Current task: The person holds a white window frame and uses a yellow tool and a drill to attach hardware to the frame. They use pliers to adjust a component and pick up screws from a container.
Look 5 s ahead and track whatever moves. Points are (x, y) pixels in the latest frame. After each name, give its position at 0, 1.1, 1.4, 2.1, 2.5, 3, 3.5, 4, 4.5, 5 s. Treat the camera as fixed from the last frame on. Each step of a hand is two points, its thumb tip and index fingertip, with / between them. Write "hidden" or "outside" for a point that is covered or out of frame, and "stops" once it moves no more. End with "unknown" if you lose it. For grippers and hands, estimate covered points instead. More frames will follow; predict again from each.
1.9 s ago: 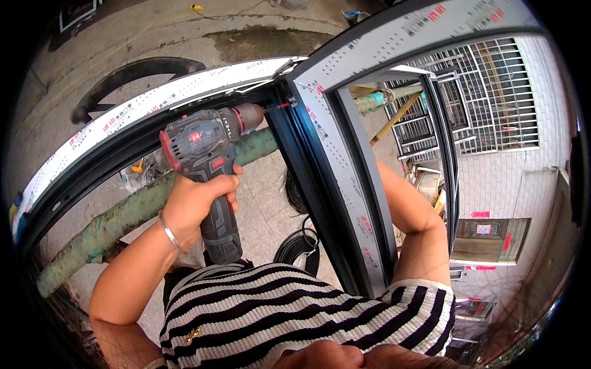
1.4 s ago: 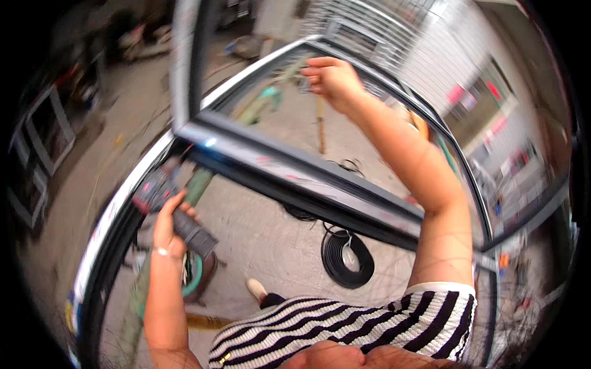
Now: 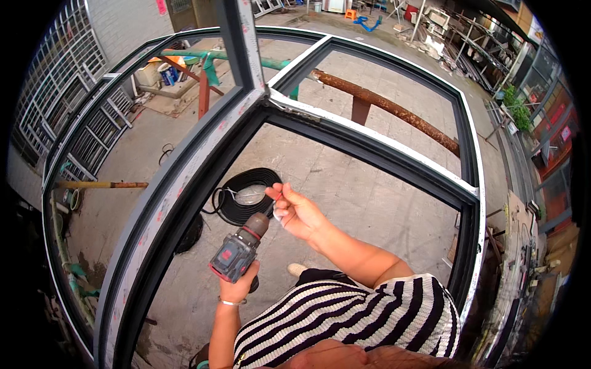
grey and red cordless drill: (236, 254) (274, 182) (271, 179) (272, 180) (274, 182) (273, 181) (282, 172) (245, 256) (240, 278) (244, 282)
left hand: (256, 264)/(250, 256) (292, 190)/(287, 180) (292, 189)/(287, 180) (293, 186)/(291, 187) (296, 187)/(295, 188) (298, 186)/(295, 186) (304, 181)/(302, 174) (267, 259)/(260, 245) (258, 289)/(256, 278) (265, 293)/(261, 280)
right hand: (287, 183)/(275, 186) (306, 121)/(296, 126) (323, 101)/(329, 111) (309, 106)/(325, 125) (309, 106)/(326, 125) (309, 106)/(326, 124) (322, 90)/(326, 104) (296, 171)/(289, 170) (288, 225)/(280, 228) (289, 226)/(275, 228)

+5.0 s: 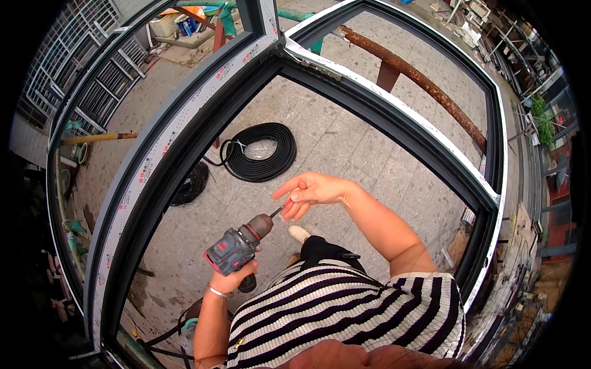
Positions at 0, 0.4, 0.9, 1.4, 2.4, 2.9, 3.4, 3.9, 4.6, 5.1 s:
grey and red cordless drill: (235, 250) (270, 215) (332, 134) (323, 103) (326, 113) (327, 113) (328, 110) (329, 102) (273, 220) (275, 242)
left hand: (255, 264)/(254, 250) (275, 238)/(266, 210) (203, 120)/(214, 86) (193, 92)/(197, 93) unknown
right hand: (291, 196)/(275, 195) (289, 220)/(273, 185) (313, 149)/(313, 134) (306, 118)/(304, 110) (306, 125)/(306, 121) (305, 125)/(305, 120) (306, 124)/(304, 117) (314, 125)/(314, 118) (288, 229)/(283, 225) (284, 251)/(278, 246)

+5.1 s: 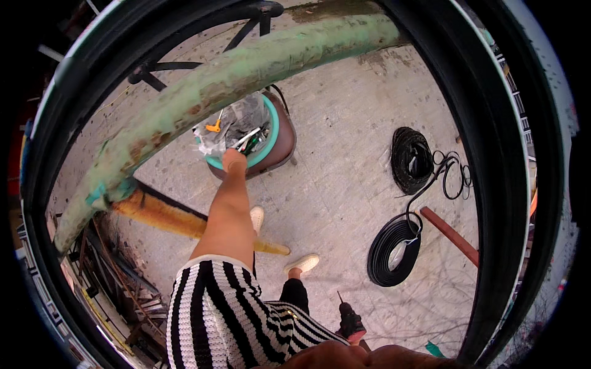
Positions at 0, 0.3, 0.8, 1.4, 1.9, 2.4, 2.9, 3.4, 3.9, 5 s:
grey and red cordless drill: (350, 322) (345, 317) (336, 314) (339, 311) (336, 313) (338, 311) (335, 307) (334, 295) (334, 304) (357, 302)
green and black screwdriver: (252, 144) (252, 144) (236, 138) (218, 131) (219, 145) (215, 135) (224, 134) (221, 138) (217, 141) hidden
left hand: (237, 155)/(235, 155) (249, 157)/(239, 150) (230, 138)/(219, 126) (234, 135)/(233, 142) (239, 148)/(236, 147) (231, 142)/(231, 142) (236, 149)/(235, 148) (233, 150)/(233, 147) (237, 150)/(234, 150) (348, 311)/(352, 309)
right hand: (337, 327)/(343, 320) (333, 319)/(336, 316) (331, 318)/(331, 320) (331, 320)/(329, 327) (327, 322)/(326, 330) (331, 320)/(327, 328) (325, 317)/(325, 324) (332, 295)/(334, 302) (324, 315)/(325, 318) (354, 302)/(345, 293)

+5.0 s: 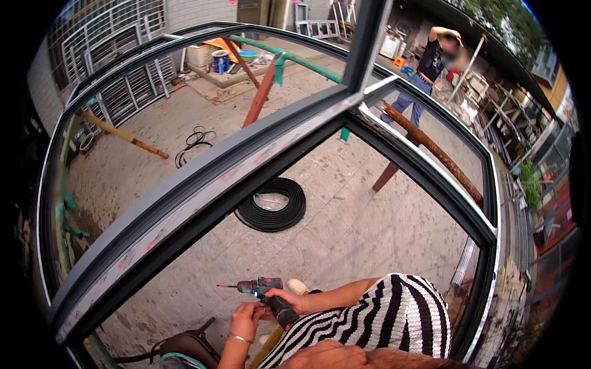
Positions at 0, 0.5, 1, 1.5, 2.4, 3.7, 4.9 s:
grey and red cordless drill: (267, 291) (283, 242) (271, 251) (280, 270) (285, 253) (319, 152) (321, 165)
left hand: (261, 311)/(261, 306) (303, 274)/(283, 254) (292, 268)/(287, 262) (298, 278)/(292, 273) (303, 263)/(297, 257) (332, 161)/(330, 158) (331, 169)/(330, 167)
right hand: (266, 295)/(259, 306) (277, 255)/(278, 261) (310, 245)/(304, 245) (324, 220)/(319, 220) (342, 195)/(339, 194) (367, 130)/(371, 130) (370, 137)/(370, 129)

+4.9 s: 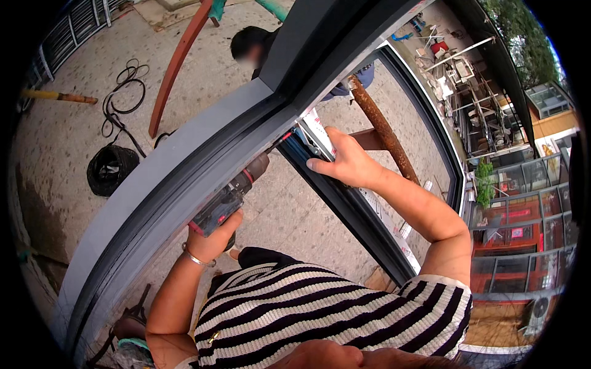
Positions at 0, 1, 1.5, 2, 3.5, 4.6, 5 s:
grey and red cordless drill: (223, 203) (227, 203) (236, 193) (158, 323) outside hidden hidden
left hand: (237, 211)/(237, 207) (242, 212)/(241, 205) (258, 210)/(256, 196) (179, 331)/(165, 324) outside unknown
right hand: (313, 164)/(319, 141) (314, 164)/(320, 142) (328, 134)/(329, 124) (226, 250)/(219, 236) outside unknown

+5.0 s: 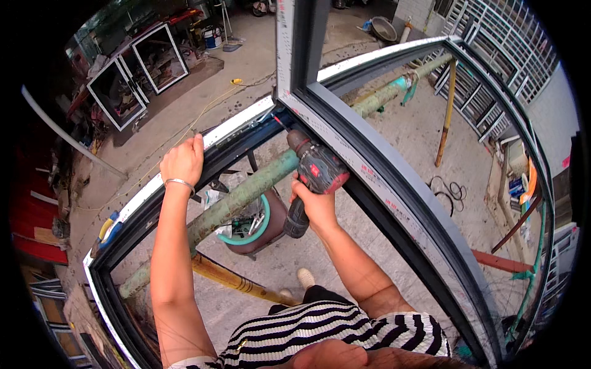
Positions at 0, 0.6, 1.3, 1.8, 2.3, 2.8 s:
grey and red cordless drill: (317, 169) (319, 173) (322, 168) (323, 171) (334, 241) (254, 226)
left hand: (198, 136)/(194, 149) (199, 138)/(194, 153) (200, 138)/(195, 152) (201, 138)/(196, 152) (192, 145)/(185, 138) (124, 290)/(110, 283)
right hand: (293, 183)/(296, 176) (294, 185)/(296, 185) (296, 181)/(299, 180) (295, 183)/(297, 174) (316, 250)/(320, 245) (266, 236)/(266, 218)

